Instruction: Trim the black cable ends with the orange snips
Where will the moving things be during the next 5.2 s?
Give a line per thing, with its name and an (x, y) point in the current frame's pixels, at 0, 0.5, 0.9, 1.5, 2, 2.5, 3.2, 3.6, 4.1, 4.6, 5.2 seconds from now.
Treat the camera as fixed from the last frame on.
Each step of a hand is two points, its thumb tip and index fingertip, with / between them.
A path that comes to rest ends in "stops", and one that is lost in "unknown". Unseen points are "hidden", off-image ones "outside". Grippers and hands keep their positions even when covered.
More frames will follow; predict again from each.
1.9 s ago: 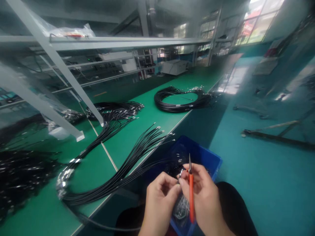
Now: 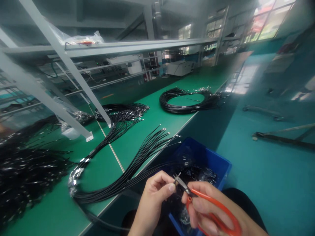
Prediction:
orange-handled snips: (204, 205) (202, 206) (201, 191) (197, 192) (205, 204) (199, 192) (187, 195) (205, 204) (201, 204) (199, 203) (199, 187)
black cable: (108, 224) (109, 224) (106, 229) (107, 228) (106, 228) (108, 231) (108, 230) (103, 230) (105, 227) stops
left hand: (175, 185)/(175, 188) (174, 184)/(174, 188) (175, 185)/(176, 189) (182, 189)/(181, 197) (175, 184)/(176, 189) (184, 187)/(181, 195) (179, 187)/(181, 195) (170, 182)/(172, 187) (172, 183)/(173, 188) (171, 183)/(171, 188) (180, 189)/(177, 196)
right hand: (193, 200)/(188, 202) (187, 210)/(187, 205) (184, 185)/(188, 173) (180, 182)/(186, 170) (189, 202)/(187, 198) (185, 180)/(191, 169) (188, 188)/(184, 181) (191, 209)/(183, 195) (190, 208)/(185, 211) (184, 209)/(182, 204) (182, 176)/(187, 167)

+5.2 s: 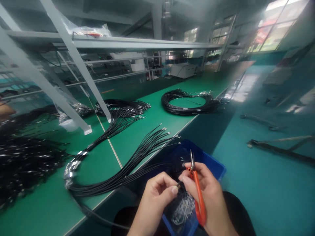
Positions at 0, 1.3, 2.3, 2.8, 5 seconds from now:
orange-handled snips: (198, 187) (198, 206) (207, 199) (225, 197) hidden
black cable: (103, 219) (100, 227) (102, 220) (102, 223) hidden
left hand: (179, 187)/(176, 194) (171, 183)/(169, 188) (172, 183)/(171, 186) (178, 188)/(181, 191) (204, 215)/(208, 218)
right hand: (182, 175)/(187, 166) (191, 203)/(181, 203) (198, 203)/(187, 196) (214, 191)/(207, 182) unknown

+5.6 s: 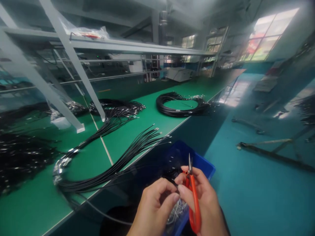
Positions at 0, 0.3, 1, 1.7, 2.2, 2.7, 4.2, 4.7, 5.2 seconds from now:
orange-handled snips: (193, 193) (196, 185) (186, 188) (184, 190) (185, 188) (184, 186) (176, 191) (178, 199) (175, 200)
black cable: (106, 216) (104, 216) (101, 215) (97, 219) (99, 217) (99, 214) (97, 213) (99, 206) (102, 206)
left hand: (177, 193)/(176, 201) (177, 190)/(174, 197) (174, 186)/(171, 191) (171, 180)/(169, 185) (165, 178)/(165, 183) (163, 184)/(168, 182) (163, 180)/(161, 184) (162, 176)/(162, 177) (164, 177)/(163, 180)
right hand: (179, 182)/(184, 169) (184, 174)/(188, 164) (176, 178)/(179, 171) (173, 180)/(176, 172) (175, 178)/(177, 171) (174, 175)/(176, 169) (176, 185)/(173, 177) (164, 194)/(161, 194) (162, 191)/(162, 190)

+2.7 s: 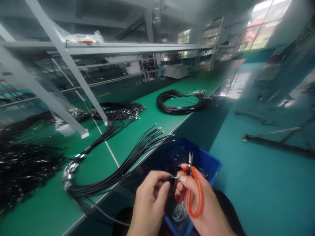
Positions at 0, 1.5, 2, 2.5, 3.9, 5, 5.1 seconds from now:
orange-handled snips: (192, 183) (184, 188) (187, 197) (184, 198) (193, 195) (182, 188) (181, 195)
black cable: (110, 216) (109, 215) (110, 209) (112, 208) (112, 209) (111, 216) (110, 217)
left hand: (171, 182)/(175, 180) (170, 178)/(169, 183) (169, 175)/(169, 176) (171, 176)/(171, 179) (172, 176)/(172, 178) (174, 181)/(174, 186) (170, 178)/(170, 183)
right hand: (181, 173)/(182, 167) (184, 182)/(180, 175) (172, 192)/(169, 193) (170, 189)/(171, 189) (180, 189)/(182, 176) (179, 180)/(180, 169) (176, 186)/(179, 172)

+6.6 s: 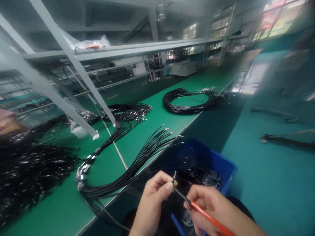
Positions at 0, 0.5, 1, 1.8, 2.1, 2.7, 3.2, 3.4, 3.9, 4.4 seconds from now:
orange-handled snips: (202, 212) (207, 198) (194, 199) (201, 198) (196, 198) (211, 199) (217, 202) (215, 205) (245, 194) (243, 190)
black cable: (114, 220) (110, 226) (111, 230) (111, 227) (112, 227) (114, 224) (121, 226) (120, 228) hidden hidden
black cable: hidden hidden hidden hidden hidden hidden hidden hidden (128, 189) (138, 191)
left hand: (174, 183)/(174, 188) (176, 188)/(178, 193) (183, 193)/(179, 200) (179, 188)/(179, 195) (180, 190)/(178, 197) (181, 191)/(181, 194) (181, 190)/(183, 194) (183, 193)/(186, 197) (158, 182)/(162, 183) (196, 181)/(199, 182)
right hand: (187, 218)/(189, 208) (188, 196)/(192, 180) (187, 188)/(190, 174) (184, 187)/(189, 175) (185, 185)/(189, 176) (192, 191)/(197, 178) (198, 192)/(199, 180) (200, 202)/(197, 189) (226, 178)/(230, 169) (227, 174)/(231, 170)

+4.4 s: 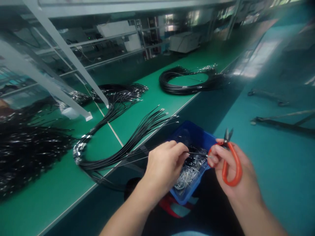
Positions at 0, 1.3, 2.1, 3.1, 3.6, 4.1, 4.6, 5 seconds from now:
orange-handled snips: (228, 158) (199, 161) (190, 166) (188, 161) (188, 162) (180, 162) (181, 178) (180, 178)
black cable: (130, 163) (114, 189) (109, 189) (108, 187) (107, 189) (108, 189) (105, 186) (108, 183)
left hand: (186, 153)/(189, 154) (185, 163)/(183, 169) (173, 158)/(174, 165) (173, 164)/(174, 166) (173, 161)/(171, 166) (175, 162)/(173, 166) (160, 154)/(162, 154) (166, 156)/(166, 157)
right hand: (215, 146)/(220, 142) (186, 153)/(193, 144) (178, 159)/(182, 150) (178, 154)/(179, 148) (177, 153)/(184, 144) (176, 158)/(176, 147) (171, 173)/(173, 162) (164, 174)/(165, 171)

